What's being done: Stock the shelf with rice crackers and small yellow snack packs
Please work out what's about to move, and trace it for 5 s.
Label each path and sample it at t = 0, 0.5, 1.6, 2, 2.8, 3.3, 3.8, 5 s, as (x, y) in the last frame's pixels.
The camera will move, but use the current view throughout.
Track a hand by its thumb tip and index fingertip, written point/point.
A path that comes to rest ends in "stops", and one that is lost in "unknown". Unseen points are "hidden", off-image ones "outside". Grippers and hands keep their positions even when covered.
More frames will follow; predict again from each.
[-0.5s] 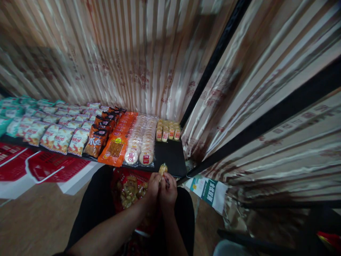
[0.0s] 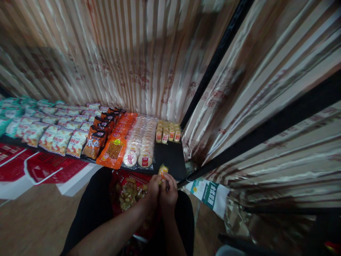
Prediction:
small yellow snack pack: (163, 171) (165, 168) (172, 156) (173, 152) (175, 144) (173, 140) stops
left hand: (165, 177)/(165, 181) (164, 170)/(166, 174) (170, 160)/(170, 157) (169, 156)/(171, 154) (171, 149)/(173, 148) (172, 146)/(173, 144) (171, 146)/(173, 144) (172, 153)/(175, 152)
right hand: (165, 180)/(163, 176) (167, 175)/(169, 171) (173, 159)/(176, 156) (174, 155)/(176, 152) (176, 146)/(178, 144) (175, 143)/(177, 140) (173, 144)/(175, 142) (173, 152)/(172, 148)

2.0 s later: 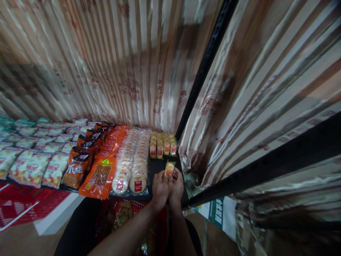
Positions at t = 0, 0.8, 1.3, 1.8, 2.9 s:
small yellow snack pack: (169, 169) (170, 158) (169, 154) stops
left hand: (165, 176)/(167, 172) (167, 166)/(169, 163) (167, 162)/(168, 159) (166, 162)/(169, 159) (168, 171)/(171, 169)
right hand: (170, 173)/(173, 169) (171, 162)/(174, 158) (170, 157)/(173, 153) (169, 159)/(171, 155) (169, 169)/(168, 164)

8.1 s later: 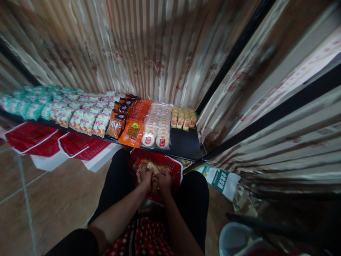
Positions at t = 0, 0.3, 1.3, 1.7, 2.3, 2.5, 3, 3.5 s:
small yellow snack pack: (153, 169) (158, 170) (172, 168) (182, 154) (188, 145) (188, 145) (191, 142) (188, 138)
left hand: (154, 169)/(149, 166) (152, 166)/(154, 168) (170, 167)/(169, 168) (180, 153)/(179, 155) (183, 146)/(185, 149) (182, 146)/(183, 145) (184, 142)/(187, 143) (186, 140)/(187, 139)
right hand: (160, 173)/(160, 168) (164, 172)/(165, 167) (180, 164)/(176, 157) (188, 154)/(193, 150) (188, 149)/(191, 147) (189, 148)/(192, 146) (190, 146)/(192, 143) (190, 143)/(190, 142)

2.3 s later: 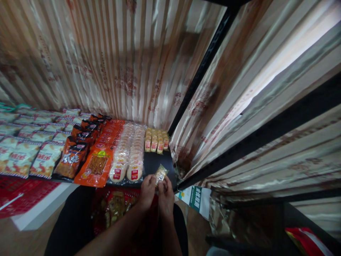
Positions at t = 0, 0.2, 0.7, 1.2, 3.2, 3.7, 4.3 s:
small yellow snack pack: (160, 174) (161, 173) (163, 169) (161, 164) (168, 148) stops
left hand: (156, 176)/(158, 178) (155, 175)/(155, 173) (156, 171)/(159, 171) (159, 168)/(160, 165) (172, 155)/(172, 149) (174, 158)/(173, 151) (170, 158)/(174, 153)
right hand: (161, 180)/(164, 175) (161, 179)/(164, 173) (163, 176)/(164, 170) (162, 172)/(163, 168) (166, 155)/(169, 149) (163, 156)/(163, 151) (164, 158)/(166, 150)

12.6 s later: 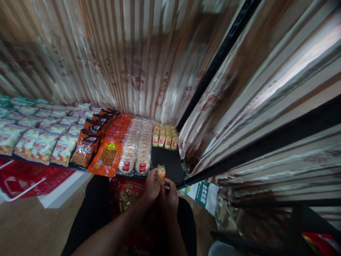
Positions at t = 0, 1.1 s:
small yellow snack pack: (161, 174) (165, 161)
left hand: (159, 176)/(160, 170) (164, 166)/(161, 159)
right hand: (163, 183)/(163, 180) (165, 165)/(167, 160)

